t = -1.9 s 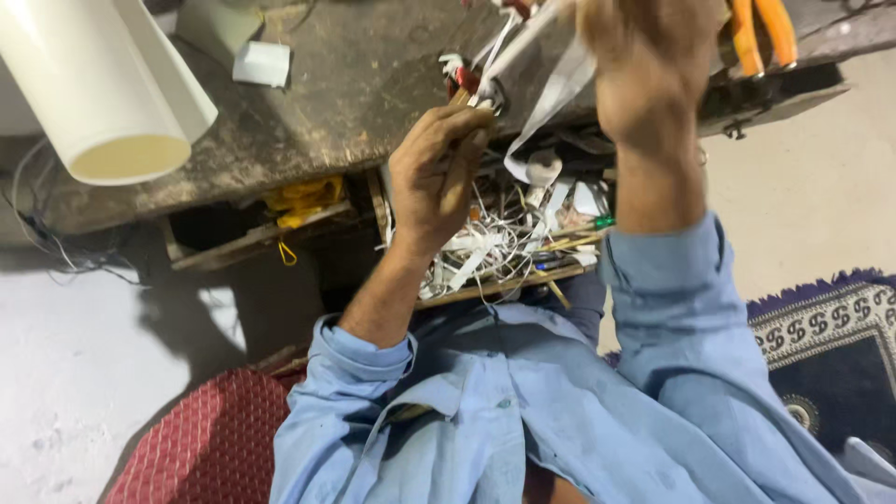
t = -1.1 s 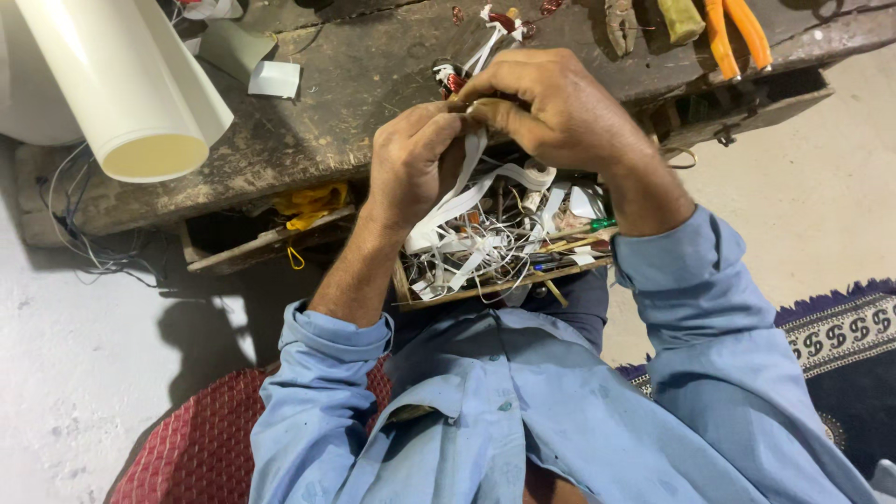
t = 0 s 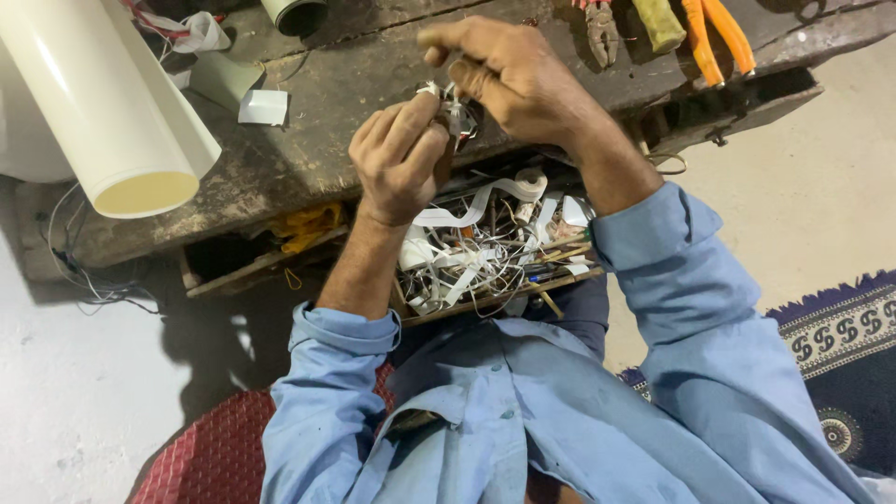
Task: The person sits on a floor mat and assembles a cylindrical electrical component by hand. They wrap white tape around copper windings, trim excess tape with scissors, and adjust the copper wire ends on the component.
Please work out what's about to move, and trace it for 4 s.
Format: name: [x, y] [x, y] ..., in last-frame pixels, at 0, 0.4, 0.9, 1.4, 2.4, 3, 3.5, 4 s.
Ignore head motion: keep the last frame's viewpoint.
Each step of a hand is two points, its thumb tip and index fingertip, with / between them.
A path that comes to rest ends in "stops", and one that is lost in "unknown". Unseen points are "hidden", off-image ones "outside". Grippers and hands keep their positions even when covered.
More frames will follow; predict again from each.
motor stator with copper windings: [459, 101] [457, 102] [461, 92] [445, 107] [460, 101] [477, 79] [471, 81] [466, 85]
white cloth tape strip: [455, 213] [469, 208] [459, 130] [478, 187] [505, 180] [473, 174] [522, 195] [500, 176]
left hand: [451, 121]/[436, 133] [460, 129]/[442, 142] [456, 179]/[452, 175] [486, 174]/[480, 163] [484, 182]/[492, 164] [465, 126]/[462, 116] [462, 134]/[460, 121] [447, 139]/[441, 120]
right hand: [453, 71]/[433, 46] [451, 96]/[453, 88] [468, 31]/[479, 39] [414, 80]/[431, 85] [442, 42]/[450, 69] [483, 108]/[479, 108] [464, 130]/[441, 106] [475, 125]/[457, 113]

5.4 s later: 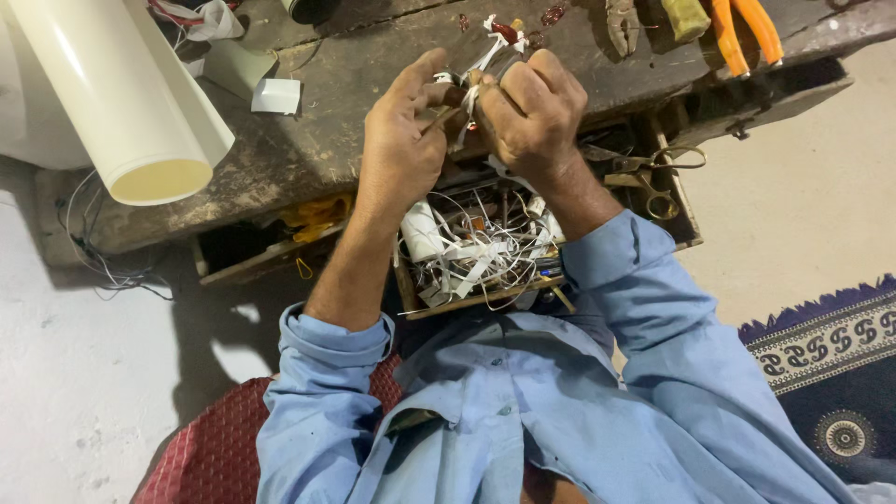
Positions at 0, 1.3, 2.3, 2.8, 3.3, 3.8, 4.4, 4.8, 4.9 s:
white cloth tape strip: [472, 112] [505, 80] [481, 102] [470, 155] [425, 182] [426, 107] [426, 96] [421, 155] [415, 149]
large metal scissors: [630, 165] [630, 165] [630, 165] [630, 165] [638, 174] [625, 163] [663, 154] [552, 232] [508, 217]
left hand: [441, 124]/[443, 56] [431, 151]/[433, 152] [470, 169]/[472, 163] [416, 118]/[429, 130] [411, 99]/[389, 89] [428, 113]/[409, 77] [431, 98]/[415, 102] [423, 74]/[407, 98] [420, 68]/[410, 96]
right hand: [473, 77]/[487, 92] [565, 32]/[571, 46] outside/[517, 27] [471, 213]/[483, 201] [650, 206]/[653, 170] [664, 189]/[661, 165] [696, 188]/[699, 156] [568, 286]/[565, 260] [548, 280]/[533, 276]

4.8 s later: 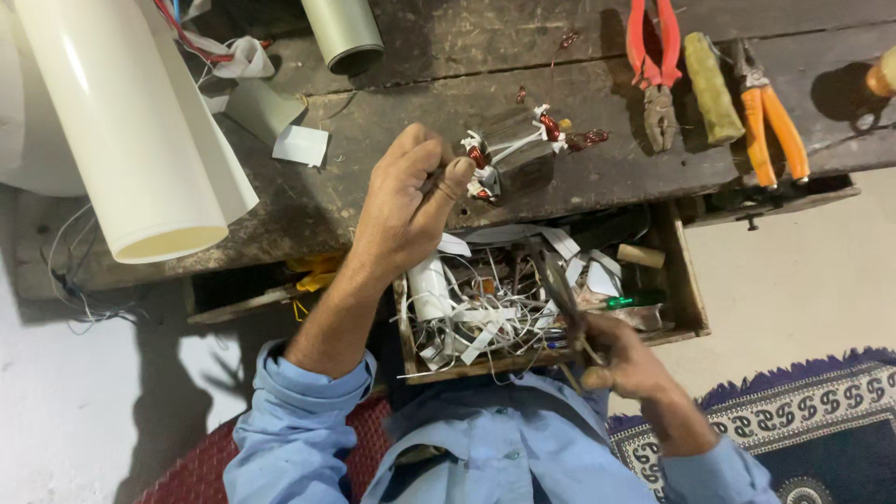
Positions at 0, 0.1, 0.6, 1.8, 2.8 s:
white cloth tape strip: [454, 244] [450, 241] [453, 237] [441, 214] [462, 235]
large metal scissors: [570, 319] [528, 302] [488, 260] [480, 244] [555, 298]
left hand: [469, 167]/[445, 182] [469, 163]/[450, 183] [458, 174]/[467, 181] [407, 166]/[428, 182] [407, 215]/[408, 237]
right hand: [580, 376]/[575, 340] [562, 373]/[542, 356] [548, 311]/[490, 325] [499, 312]/[484, 324] [551, 359]/[549, 323]

